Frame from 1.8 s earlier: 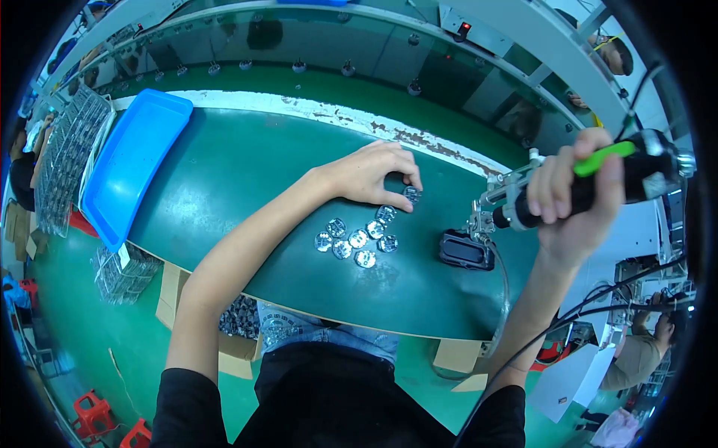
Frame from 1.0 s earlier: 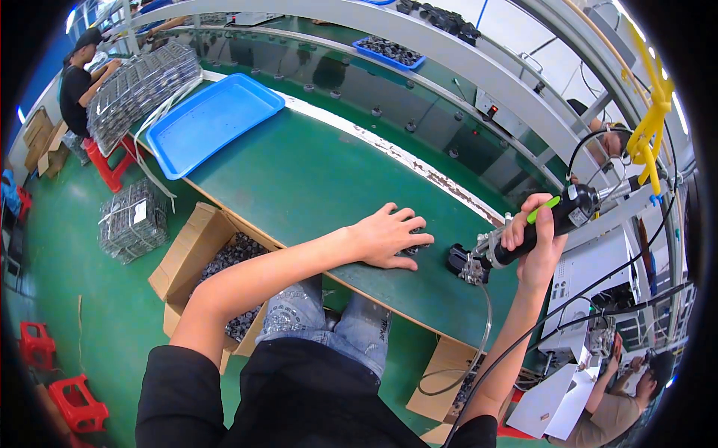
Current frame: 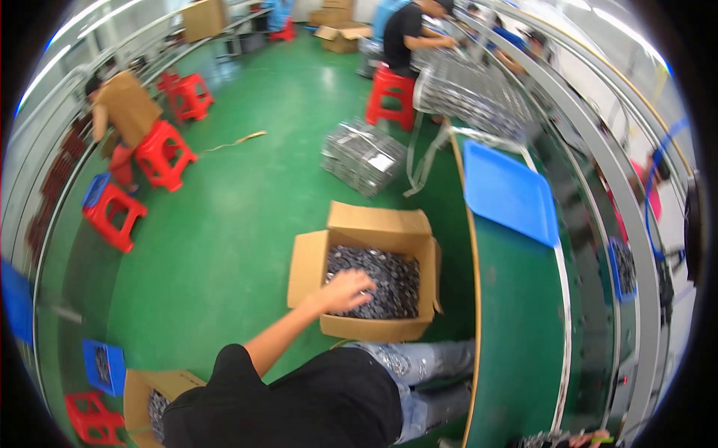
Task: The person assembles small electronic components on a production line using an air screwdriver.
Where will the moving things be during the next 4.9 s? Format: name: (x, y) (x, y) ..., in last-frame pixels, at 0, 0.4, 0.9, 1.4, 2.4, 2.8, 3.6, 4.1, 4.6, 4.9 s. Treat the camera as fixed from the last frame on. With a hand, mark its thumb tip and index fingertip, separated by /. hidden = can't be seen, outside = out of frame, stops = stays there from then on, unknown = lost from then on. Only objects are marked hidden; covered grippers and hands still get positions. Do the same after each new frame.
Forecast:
black air screwdriver with green lever: (578, 441) (574, 447) outside (605, 414) (582, 420) (575, 417) (569, 425) (577, 410) (578, 416) (571, 426)
left hand: (369, 300)/(372, 291) (358, 325)/(364, 315) (443, 314)/(454, 309) (574, 341)/(582, 319) (525, 402)/(534, 400) stops
right hand: (599, 437)/(592, 439) (595, 439)/(591, 436) (579, 443)/(584, 433) (616, 409)/(613, 401) (620, 430)/(618, 419) (618, 424)/(613, 417) (620, 429)/(608, 426) (622, 412)/(611, 413) unknown

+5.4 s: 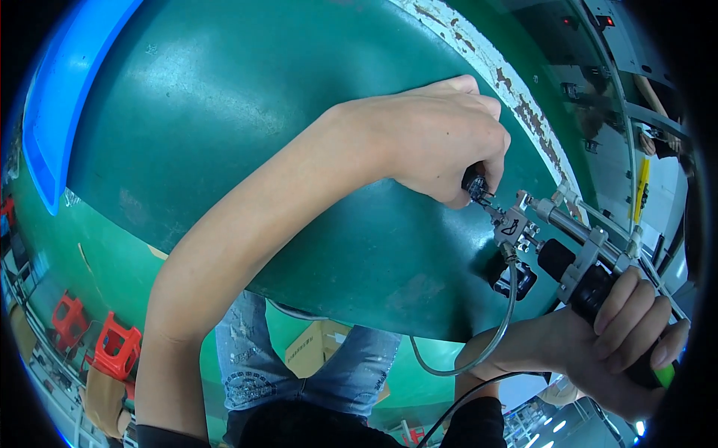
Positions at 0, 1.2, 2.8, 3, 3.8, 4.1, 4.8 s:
black air screwdriver with green lever: (583, 282) (602, 308) (588, 291) (590, 319) (579, 281) (579, 279) (602, 313)
round black plug component: (476, 184) (449, 227) stops
round black plug component: hidden (504, 166) (477, 194) (467, 187) (470, 188) (470, 187) (453, 191)
left hand: (456, 195)/(475, 187) (494, 162)/(509, 147) (463, 200)/(477, 189) (454, 194)/(464, 177) (456, 195)/(467, 178) (455, 195)/(467, 178) (438, 202)/(459, 179)

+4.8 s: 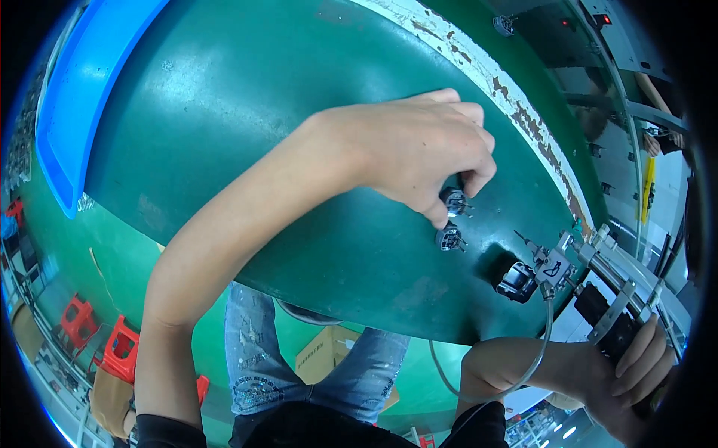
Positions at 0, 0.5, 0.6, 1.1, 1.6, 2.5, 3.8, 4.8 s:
black air screwdriver with green lever: (604, 319) (599, 317) (601, 318) (595, 306) (589, 282) (600, 316) (587, 279) (610, 305)
round black plug component: (453, 202) (431, 224) stops
round black plug component: hidden hidden hidden (483, 200) (487, 202) (485, 196) (486, 195) (458, 220)
left hand: (441, 212)/(461, 189) (514, 53)/(496, 23) (516, 52)/(502, 27) (470, 210)/(490, 195) (473, 213)/(492, 201) (474, 209)/(483, 193) (477, 208)/(483, 188) (529, 63)/(519, 42)

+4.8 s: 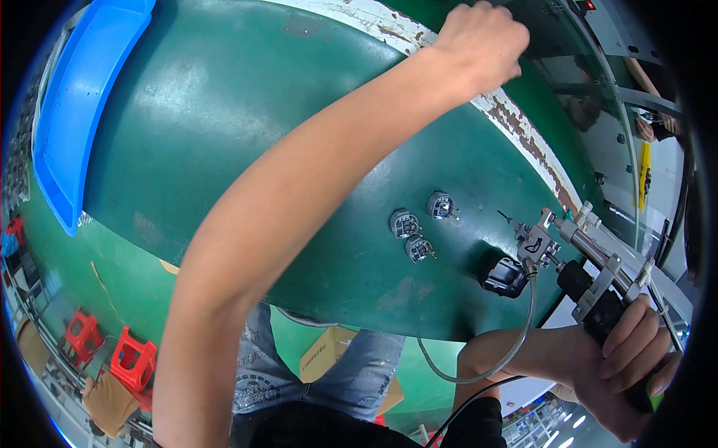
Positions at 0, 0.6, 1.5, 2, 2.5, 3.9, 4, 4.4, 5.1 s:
black air screwdriver with green lever: (595, 300) (576, 290) (568, 271) (592, 319) (573, 289) (596, 310) (596, 310) (589, 310) (585, 287)
round black plug component: hidden (468, 197) (468, 197) (468, 195) (468, 192) (440, 221) stops
left hand: (508, 56)/(497, 35) (452, 212)/(476, 201) (454, 209)/(475, 195) (457, 204)/(472, 184) (458, 202)/(468, 181) (476, 128)/(478, 98) (483, 84)/(475, 56) (457, 2)/outside (468, 211)/(490, 197)

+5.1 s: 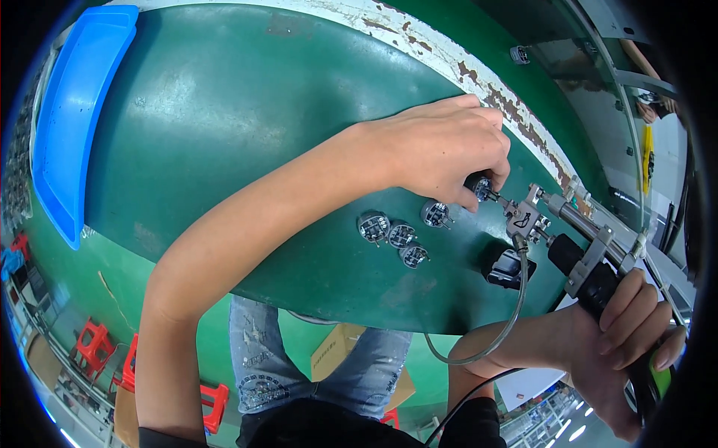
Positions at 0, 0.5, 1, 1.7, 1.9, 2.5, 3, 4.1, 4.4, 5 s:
black air screwdriver with green lever: (588, 278) (578, 266) (579, 261) (580, 293) (576, 288) (575, 282) (578, 329) (587, 301) (573, 285) (572, 277)
round black plug component: (479, 186) (479, 188) (479, 188) (480, 189) (477, 188) (478, 189) (469, 184) (390, 198) stops
left hand: (465, 202)/(486, 186) (467, 204)/(485, 189) (466, 203)/(483, 184) (469, 205)/(479, 181) (467, 206)/(478, 182) (467, 205)/(478, 184) (463, 201)/(466, 177) (472, 203)/(484, 183) (460, 214)/(477, 199) (461, 212)/(480, 197)

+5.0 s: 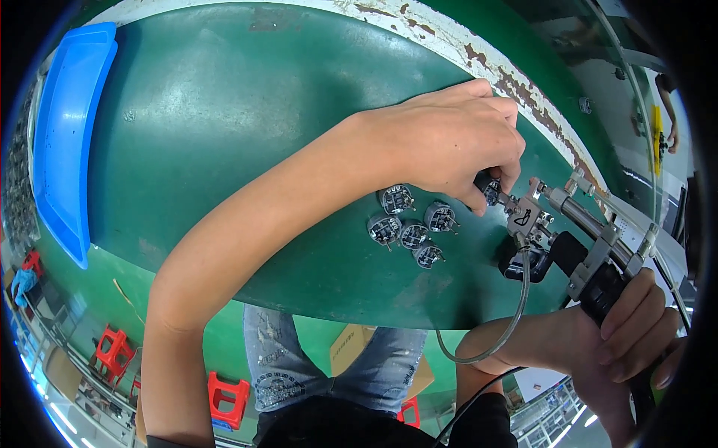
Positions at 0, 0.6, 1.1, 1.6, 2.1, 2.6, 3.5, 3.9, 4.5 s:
black air screwdriver with green lever: (592, 278) (594, 279) (599, 299) (592, 300) (588, 293) (590, 291) (611, 343) (609, 332) (604, 319)
round black plug component: (489, 188) (493, 190) (491, 187) (495, 187) (495, 188) (496, 187) (477, 202) stops
left hand: (477, 206)/(495, 189) (477, 205)/(497, 188) (477, 203)/(494, 183) (478, 204)/(494, 182) (479, 204)/(494, 181) (479, 203)/(496, 182) (474, 199)/(489, 170) outside (475, 212)/(494, 192)

